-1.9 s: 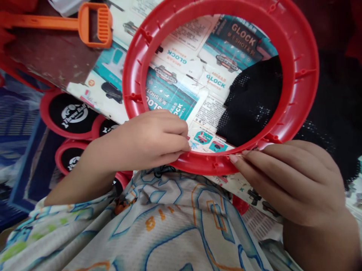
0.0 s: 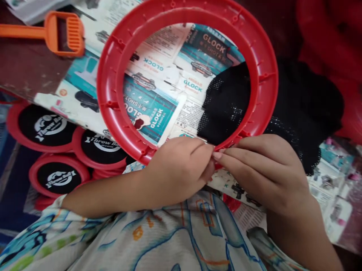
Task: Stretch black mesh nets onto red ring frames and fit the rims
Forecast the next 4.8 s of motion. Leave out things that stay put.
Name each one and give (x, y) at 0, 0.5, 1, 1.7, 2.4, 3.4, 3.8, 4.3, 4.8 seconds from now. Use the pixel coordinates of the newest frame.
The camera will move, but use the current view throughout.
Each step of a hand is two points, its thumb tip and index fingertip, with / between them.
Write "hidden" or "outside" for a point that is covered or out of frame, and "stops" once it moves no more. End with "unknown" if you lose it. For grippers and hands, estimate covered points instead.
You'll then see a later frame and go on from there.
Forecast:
red plastic ring frame: (187, 84) (183, 85) (179, 83) (178, 86) (178, 89) (184, 90) (193, 88) (192, 85) (189, 88)
left hand: (213, 154)/(209, 156) (208, 148)/(201, 162) (217, 149)/(201, 161) (211, 147)/(199, 163) (209, 145)/(199, 161) (212, 147)/(198, 164) (216, 140)/(196, 163) (213, 145)/(198, 168) (199, 149)/(192, 167)
right hand: (225, 161)/(219, 158) (233, 151)/(224, 148) (233, 152)/(224, 151) (233, 141)/(223, 143) (232, 149)/(226, 148) (234, 144)/(228, 141) (231, 148)/(228, 147) (229, 146)/(228, 150) (225, 147)/(221, 145)

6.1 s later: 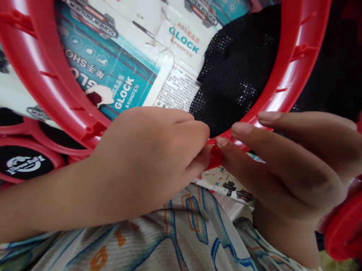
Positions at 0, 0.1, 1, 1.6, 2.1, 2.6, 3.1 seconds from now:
red plastic ring frame: (165, 39) (165, 37) (167, 33) (197, 36) (214, 37) (214, 35) (217, 34)
left hand: (207, 139)/(174, 160) (203, 137)/(175, 156) (203, 140)/(177, 156) (200, 133)/(167, 161) (210, 135)/(179, 154) (209, 136)/(189, 154) (211, 138)/(187, 160)
right hand: (233, 148)/(225, 142) (230, 147)/(226, 152) (233, 142)/(227, 108) (239, 147)/(226, 116) (240, 146)/(236, 108) (241, 145)/(229, 111) (241, 146)/(230, 109)

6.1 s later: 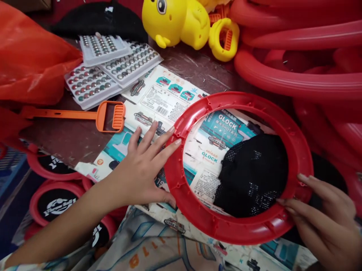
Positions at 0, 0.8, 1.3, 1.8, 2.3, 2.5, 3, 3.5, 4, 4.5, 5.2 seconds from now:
red plastic ring frame: (238, 166) (234, 169) (235, 171) (236, 170) (237, 169) (233, 171) (222, 168) (218, 162) (219, 164) (220, 164) (221, 168)
left hand: (178, 203)/(181, 139) (192, 148)/(186, 128) (211, 114)/(206, 119) (210, 112)/(202, 120) (207, 114)/(202, 110) (208, 122)/(206, 121) (207, 121)/(212, 128) (208, 119)/(213, 127) (206, 120)/(214, 123) (205, 124)/(214, 123) (204, 121)/(217, 126)
right hand: (288, 202)/(280, 199) (290, 209)/(278, 206) (288, 212)/(277, 207) (283, 211)/(273, 206) (280, 210)/(271, 207) (293, 213)/(283, 212) (229, 137)/(221, 123) (224, 135)/(213, 125) (239, 128)/(228, 121) (237, 117)/(234, 120) (232, 114)/(233, 121)

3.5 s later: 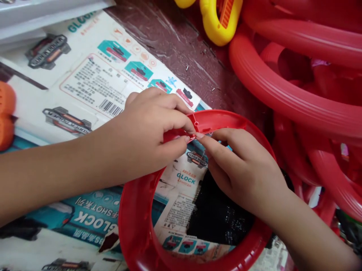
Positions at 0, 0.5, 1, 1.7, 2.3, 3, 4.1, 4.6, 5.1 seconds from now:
red plastic ring frame: (198, 194) (198, 196) (198, 195) (199, 198) (199, 200) (195, 198) (196, 200) (206, 200) (211, 202)
left hand: (190, 129)/(195, 137) (187, 130)/(197, 132) (185, 136)/(197, 132) (184, 132)/(199, 136) (185, 134)/(200, 135) (188, 135)/(194, 134) (188, 136)/(190, 132) (187, 133)/(194, 137) (191, 132)/(195, 125)
right hand: (208, 151)/(195, 136) (226, 143)/(215, 132) (227, 131)/(221, 131) (221, 124)/(219, 130) (229, 141)/(215, 136) (252, 151)/(239, 137) (264, 164)/(245, 148) (249, 161)/(242, 147) (211, 152)/(197, 139)

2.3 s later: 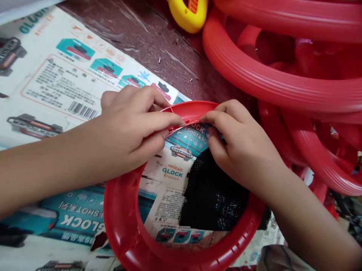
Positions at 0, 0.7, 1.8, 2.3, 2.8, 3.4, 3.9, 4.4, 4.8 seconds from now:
red plastic ring frame: (187, 190) (182, 188) (183, 190) (194, 189) (198, 189) (199, 186) (201, 184) (194, 179) (196, 183)
black mesh net: (216, 193) (216, 193) (216, 193) (216, 193) (216, 193) (216, 193) (216, 193) (214, 186) (248, 266)
left hand: (163, 126)/(182, 127) (166, 127)/(177, 126) (166, 128)/(174, 125) (166, 125)/(177, 129) (169, 124)/(176, 116) (168, 125)/(173, 113) (166, 125)/(172, 114) (165, 129)/(167, 107) (159, 128)/(160, 114)
right hand: (211, 129)/(199, 125) (235, 136)/(224, 124) (250, 149)/(231, 135) (236, 147)/(229, 135) (193, 142)/(181, 131) (186, 135)/(179, 132) (186, 134)/(179, 139) (203, 202)/(205, 186) (256, 255)/(236, 240)

